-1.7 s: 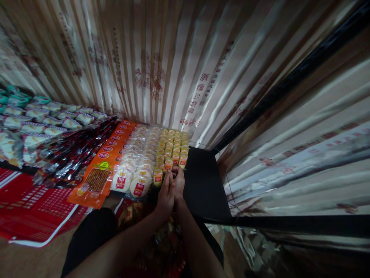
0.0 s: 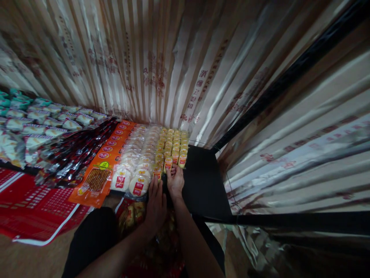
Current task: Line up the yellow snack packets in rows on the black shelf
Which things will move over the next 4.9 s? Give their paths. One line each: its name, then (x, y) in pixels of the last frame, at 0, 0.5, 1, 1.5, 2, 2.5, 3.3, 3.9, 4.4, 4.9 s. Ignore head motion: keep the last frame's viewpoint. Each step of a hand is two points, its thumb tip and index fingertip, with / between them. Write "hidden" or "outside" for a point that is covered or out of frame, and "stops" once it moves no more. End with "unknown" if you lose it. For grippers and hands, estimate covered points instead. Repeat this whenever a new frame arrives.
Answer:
left hand: (162, 194)/(163, 181) (163, 195)/(164, 180) (160, 195)/(165, 179) (159, 193)/(163, 177) (161, 193)/(163, 177) (162, 193)/(165, 177) (160, 194)/(163, 178) (161, 242)/(167, 221) unknown
right hand: (169, 168)/(171, 166) (169, 171)/(169, 168) (161, 175)/(161, 168) (162, 175)/(159, 170) (168, 175)/(171, 170) (167, 175)/(166, 169) (168, 176)/(166, 169) (169, 213)/(167, 205) (164, 230)/(162, 219) (160, 226)/(161, 216)

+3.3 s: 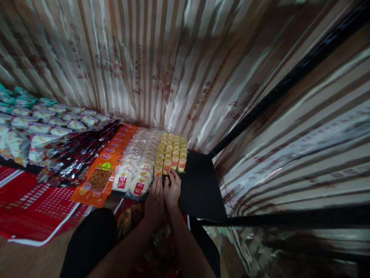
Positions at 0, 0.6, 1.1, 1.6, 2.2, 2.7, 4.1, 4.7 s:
yellow snack packet: hidden hidden hidden hidden (164, 224) (168, 224) (172, 175) (167, 171)
left hand: (160, 195)/(164, 180) (161, 243)/(166, 223) unknown
right hand: (168, 179)/(167, 172) (169, 214)/(167, 206) (162, 232)/(160, 222) (159, 229)/(159, 219) (163, 231)/(164, 221) (176, 228)/(179, 212) (173, 178)/(174, 172) (169, 176)/(170, 169)

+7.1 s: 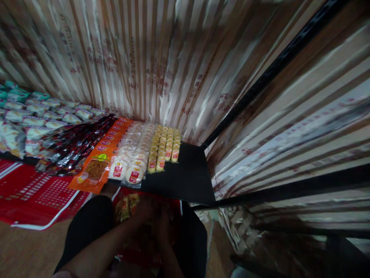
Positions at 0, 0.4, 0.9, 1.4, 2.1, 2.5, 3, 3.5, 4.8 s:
yellow snack packet: hidden (152, 203) (162, 195) (170, 181) (172, 162) (170, 160) (169, 159) (168, 158) (168, 155)
left hand: (155, 203)/(155, 205) (151, 203)/(153, 207) (160, 203)/(161, 195) (166, 184)/(168, 176) (169, 176)/(172, 166) (168, 174)/(170, 166) (165, 173)/(169, 168) (163, 173)/(166, 167) (152, 216)/(158, 212)
right hand: (157, 207)/(155, 204) (153, 218)/(154, 208) (160, 209)/(161, 201) (170, 190)/(170, 186) (173, 165)/(174, 163) (170, 162)/(172, 159) (169, 163)/(169, 162) (170, 163)/(168, 161) (163, 204)/(160, 201)

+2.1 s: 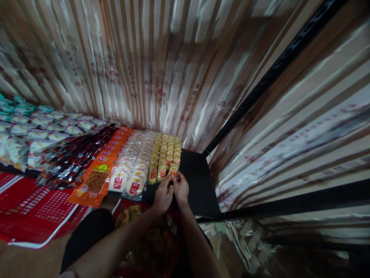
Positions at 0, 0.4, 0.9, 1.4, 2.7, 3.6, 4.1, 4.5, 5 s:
yellow snack packet: (173, 171) (171, 169) (170, 167) (169, 167) (169, 164) stops
yellow snack packet: hidden hidden hidden hidden hidden hidden (157, 218) (165, 211) (179, 183)
left hand: (170, 187)/(173, 177) (169, 185)/(171, 176) (165, 184)/(169, 178) (164, 184)/(167, 177) (153, 232)/(159, 226) unknown
right hand: (174, 175)/(175, 173) (171, 171)/(173, 169) (170, 173)/(170, 171) (170, 173)/(169, 171) (164, 218)/(161, 215) unknown

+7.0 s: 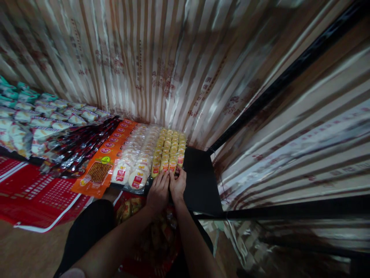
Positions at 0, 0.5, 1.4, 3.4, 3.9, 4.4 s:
yellow snack packet: hidden hidden hidden (155, 228) (159, 218) (172, 207)
left hand: (167, 187)/(170, 176) (163, 196)/(168, 188) (139, 226)/(143, 220) (152, 230)/(158, 224) (155, 210)/(159, 205) (168, 200)/(169, 191)
right hand: (172, 170)/(176, 166) (175, 189)/(176, 182) (148, 227)/(144, 219) (164, 224)/(161, 221) (158, 227)/(163, 212) (169, 213)/(173, 203)

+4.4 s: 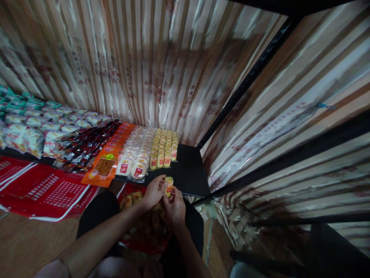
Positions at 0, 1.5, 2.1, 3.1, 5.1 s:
yellow snack packet: (169, 188) (174, 159) stops
left hand: (166, 183)/(166, 177) (167, 174)/(171, 166) (167, 174)/(171, 166) (167, 174)/(170, 168) (144, 199)/(147, 197)
right hand: (167, 193)/(170, 187) (176, 163)/(176, 161) (174, 162)/(175, 161) (176, 163)/(178, 161) (150, 202)/(148, 197)

